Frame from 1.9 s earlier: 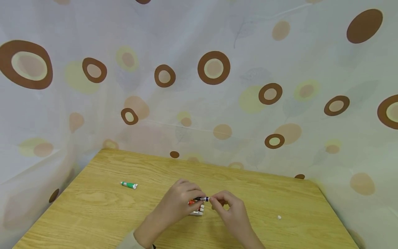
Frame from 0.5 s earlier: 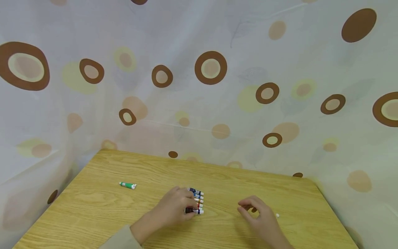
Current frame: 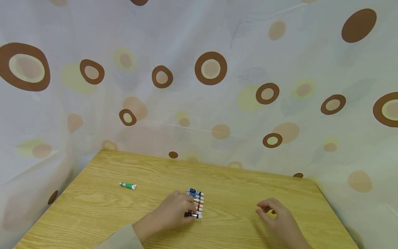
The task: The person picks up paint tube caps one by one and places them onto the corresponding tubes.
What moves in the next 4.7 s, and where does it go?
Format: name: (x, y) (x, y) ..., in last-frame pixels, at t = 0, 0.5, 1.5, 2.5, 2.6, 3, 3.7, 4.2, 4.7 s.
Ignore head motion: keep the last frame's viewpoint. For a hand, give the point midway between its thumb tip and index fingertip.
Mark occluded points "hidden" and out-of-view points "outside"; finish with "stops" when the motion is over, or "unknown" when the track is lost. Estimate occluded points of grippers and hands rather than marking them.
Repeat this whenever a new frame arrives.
small white cap: hidden hidden (277, 216) (275, 215) (272, 213) (265, 211) (256, 207) (250, 203) (245, 202)
left hand: (200, 213) (200, 215) (199, 217) (198, 215) (198, 215) (198, 216) (188, 205) (166, 192) (151, 184)
right hand: (258, 204) (272, 206) (276, 213) (274, 213) (272, 211) (265, 209) (257, 204) (251, 200) (245, 199)

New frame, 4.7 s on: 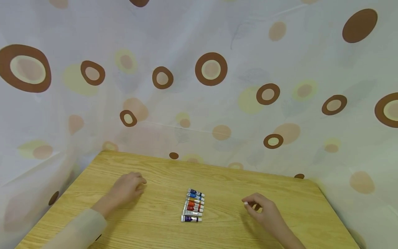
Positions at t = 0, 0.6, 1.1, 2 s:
green paint tube: (130, 187) (132, 187) (131, 189) (156, 179)
left hand: (152, 185) (144, 187) (140, 187) (164, 179)

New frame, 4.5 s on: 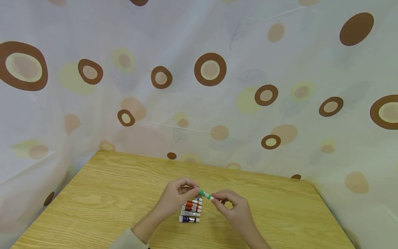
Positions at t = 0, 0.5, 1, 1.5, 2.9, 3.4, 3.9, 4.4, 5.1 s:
left hand: (205, 187) (208, 193) (208, 200) stops

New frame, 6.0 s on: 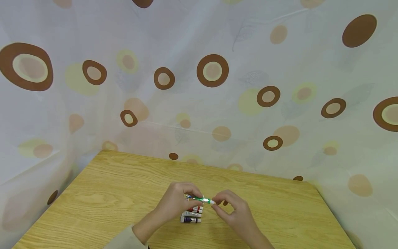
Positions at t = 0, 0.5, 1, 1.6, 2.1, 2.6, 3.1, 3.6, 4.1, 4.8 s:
green paint tube: (203, 200) (202, 201) (204, 204) (203, 206) (203, 209) (199, 216) (194, 221) (192, 223) stops
small white cap: (213, 203) (212, 203) (213, 206) (212, 207) (211, 212) (208, 218) (202, 223) (200, 225) stops
left hand: (208, 199) (208, 200) (208, 203) (208, 205) (207, 208) (203, 215) (199, 218) (197, 220) stops
right hand: (216, 200) (215, 202) (215, 203) (215, 206) (214, 210) (212, 216) (218, 213) (221, 213) (223, 212) (224, 211)

